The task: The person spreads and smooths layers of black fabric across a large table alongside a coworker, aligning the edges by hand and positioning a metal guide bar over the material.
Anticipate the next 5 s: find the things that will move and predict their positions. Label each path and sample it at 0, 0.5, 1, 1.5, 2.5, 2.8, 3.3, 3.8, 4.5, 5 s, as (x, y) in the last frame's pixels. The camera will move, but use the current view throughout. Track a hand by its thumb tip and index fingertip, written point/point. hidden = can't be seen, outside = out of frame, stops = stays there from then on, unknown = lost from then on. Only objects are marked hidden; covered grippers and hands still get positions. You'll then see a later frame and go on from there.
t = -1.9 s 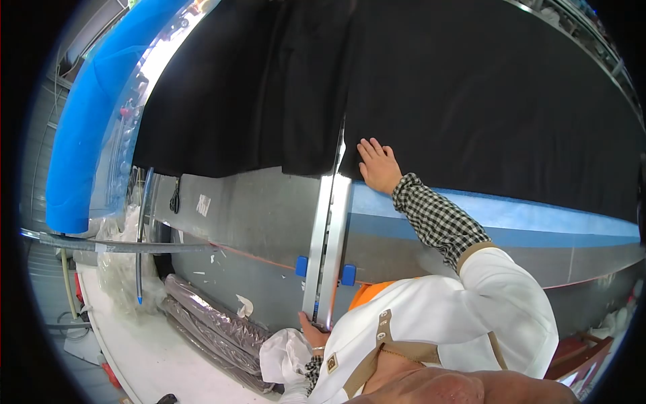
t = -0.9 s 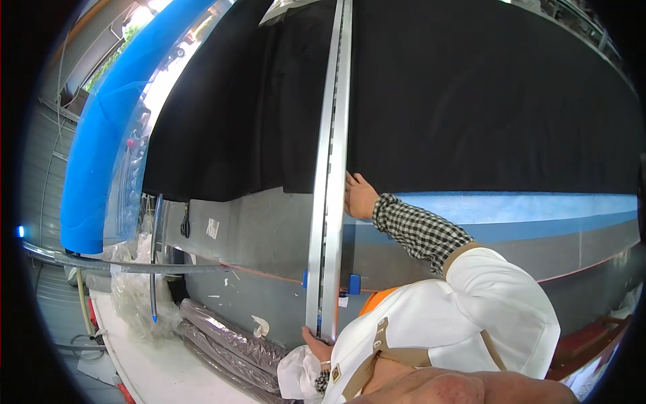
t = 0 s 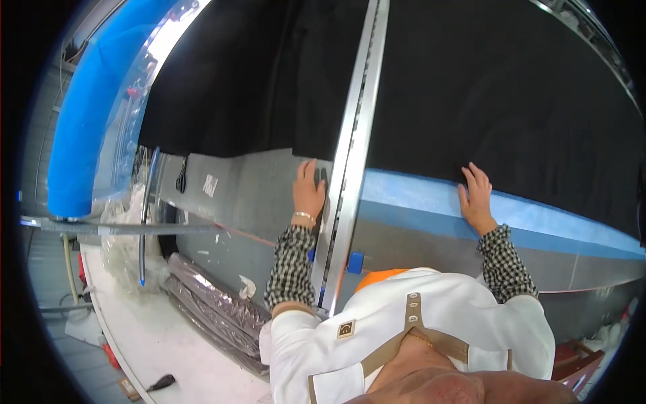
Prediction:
black fabric sheet: (252, 83) (288, 31) hidden (632, 122) hidden hidden hidden hidden hidden hidden
left hand: (319, 181)/(312, 165) (282, 119)/(281, 114) (379, 100)/(374, 88) (501, 82)/(492, 70) unknown
right hand: (464, 188)/(467, 170) (483, 229)/(491, 210) (492, 275)/(502, 260) (555, 342)/(559, 338) (572, 365)/(570, 366) unknown

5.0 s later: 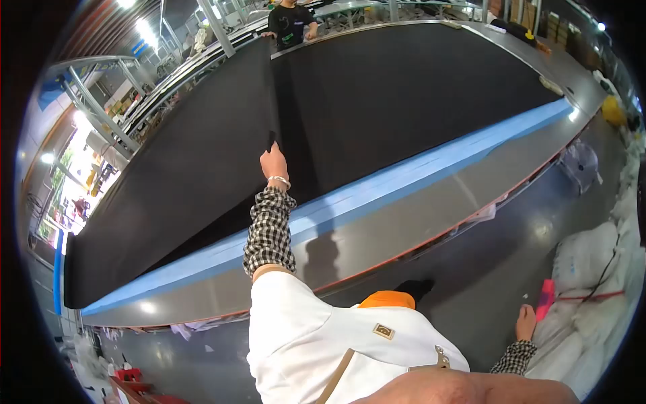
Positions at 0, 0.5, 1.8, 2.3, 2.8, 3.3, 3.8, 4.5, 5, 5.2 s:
black fabric sheet: (187, 172) (206, 178) (170, 206) (192, 174) (181, 201) (179, 210) (194, 194) (213, 174) (216, 164) (211, 160)
tape-wrapped brick weight: (550, 85) (550, 85) (351, 196) (355, 192) (443, 213) (440, 208) stops
left hand: (276, 143)/(277, 147) (278, 141)/(281, 142) (274, 179)/(283, 182) (246, 226)/(250, 194) (311, 208)/(301, 211) (222, 243)/(226, 245) (187, 240)/(192, 246) (187, 237)/(190, 239) (180, 229)/(179, 225) (150, 221)/(159, 221)
right hand: (519, 313)/(518, 314) (469, 385)/(468, 388) (344, 243)/(350, 205) (359, 217)/(363, 177) (384, 221)/(398, 200) (364, 193)/(372, 194) (386, 195)/(394, 189) (387, 199)/(388, 203) (388, 199)/(387, 203) (389, 190)/(386, 192)

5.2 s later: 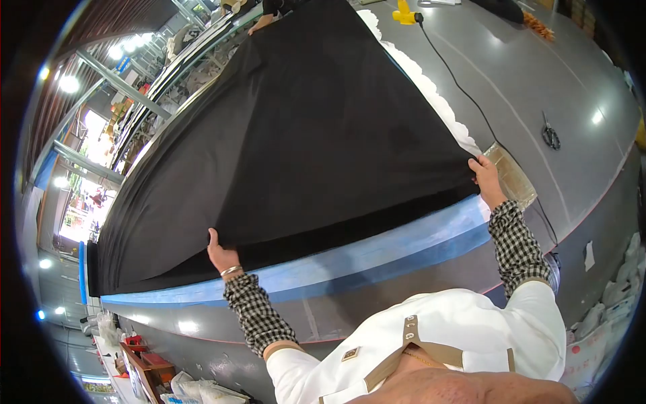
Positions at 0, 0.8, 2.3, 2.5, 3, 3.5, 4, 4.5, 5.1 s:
black fabric sheet: (283, 146) (293, 164) (292, 156) (290, 158) (292, 159) (294, 157) (293, 156) (291, 167) (303, 170)
left hand: (210, 230)/(220, 226) (265, 245)/(262, 240) (227, 245)/(240, 248) (232, 247)/(240, 245) (232, 246)/(241, 248) (229, 245)/(238, 250) (231, 249)/(240, 254) (240, 250)/(247, 254) (244, 254)/(249, 257)
right hand: (469, 160)/(467, 161) (472, 158)/(470, 161) (468, 167)/(467, 172) (466, 165)/(465, 171) (468, 165)/(468, 170) (474, 164)/(473, 168) (471, 161)/(472, 170) (472, 169)/(472, 176) (472, 174)/(476, 181)

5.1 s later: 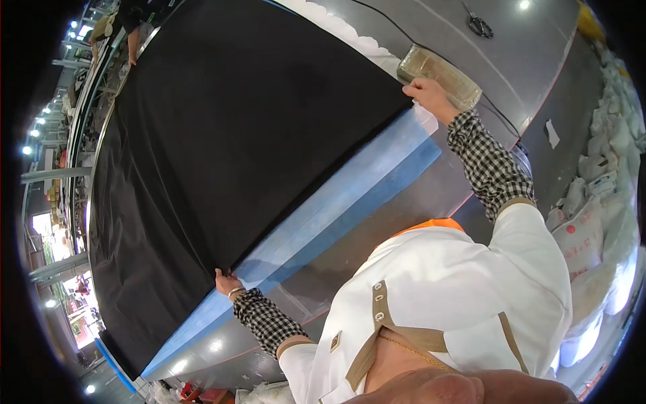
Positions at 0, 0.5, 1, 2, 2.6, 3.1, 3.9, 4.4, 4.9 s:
black fabric sheet: (227, 151) (226, 152) (212, 166) (199, 206) (203, 186) (197, 166) stops
left hand: (213, 267)/(220, 267) (218, 270)/(223, 272) (215, 232)/(193, 234) (214, 266)/(222, 276) (219, 268)/(224, 272) (206, 231)/(184, 231) (295, 207)/(287, 180) (234, 147)/(212, 138) (274, 142)/(256, 123)
right hand: (403, 89)/(411, 94) (407, 94)/(414, 98) (406, 93)/(414, 97) (407, 94)/(415, 96) (415, 94)/(422, 94) (363, 106)/(354, 82) (195, 151)/(186, 138) (355, 118)/(343, 90) (206, 107)/(199, 95)

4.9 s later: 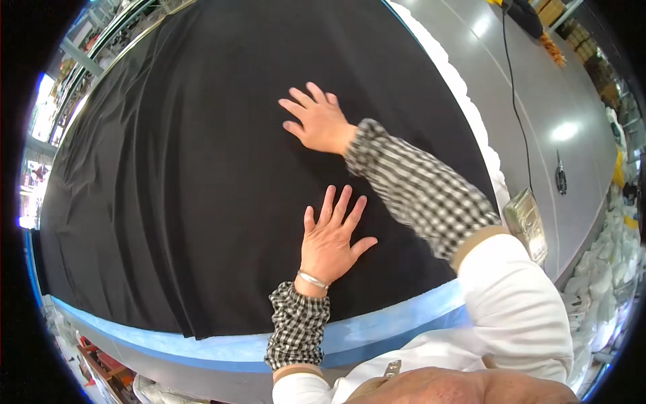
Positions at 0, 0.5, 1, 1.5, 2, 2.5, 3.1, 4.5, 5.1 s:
tape-wrapped brick weight: (526, 226) (526, 226) (521, 230) (517, 229) (497, 233) (454, 239) (403, 164) stops
left hand: (377, 240)/(363, 199) (371, 241)/(359, 201) (407, 332)/(409, 308) (338, 337)/(321, 324) (338, 338)/(322, 326) (334, 338)/(314, 328) (327, 366)/(318, 369) (251, 395)/(253, 395) (212, 399)/(216, 398)
right hand: (295, 124)/(293, 98) (449, 164)/(452, 143) (509, 256)/(529, 228) (520, 252)/(541, 211) (503, 265)/(522, 207) (438, 259)/(459, 211) (349, 199)/(337, 181) (201, 228)/(207, 211) (110, 306)/(113, 303)

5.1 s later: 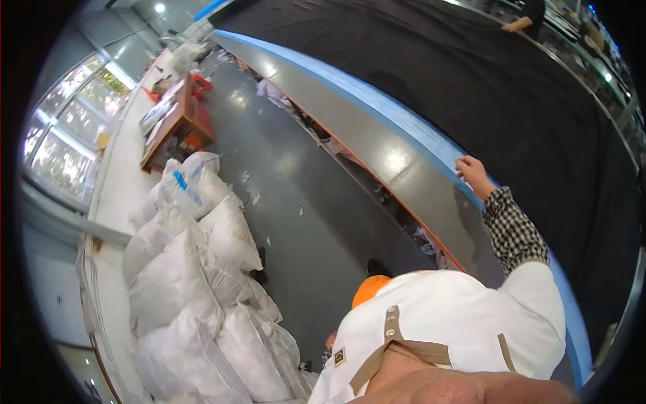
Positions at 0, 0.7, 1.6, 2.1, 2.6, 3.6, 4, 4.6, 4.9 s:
black fabric sheet: (464, 86) (464, 86) (464, 86) (342, 32) (353, 37) (383, 14) (379, 12) (374, 19) (371, 16)
left hand: (335, 325)/(337, 328) (286, 144)/(291, 146) (274, 67)/(279, 70) (285, 55)/(288, 58) (295, 43)/(300, 47) (301, 14)/(305, 14) (296, 20)/(299, 21) (311, 27)/(311, 31) (305, 22)/(304, 28)
right hand: (457, 161)/(455, 162) (364, 80)/(368, 77) (350, 49)/(354, 46) (328, 46)/(330, 45) (339, 35)/(339, 35) (387, 41)/(389, 45) (370, 42)/(370, 47) (366, 47)/(365, 53) (364, 45)/(361, 49)

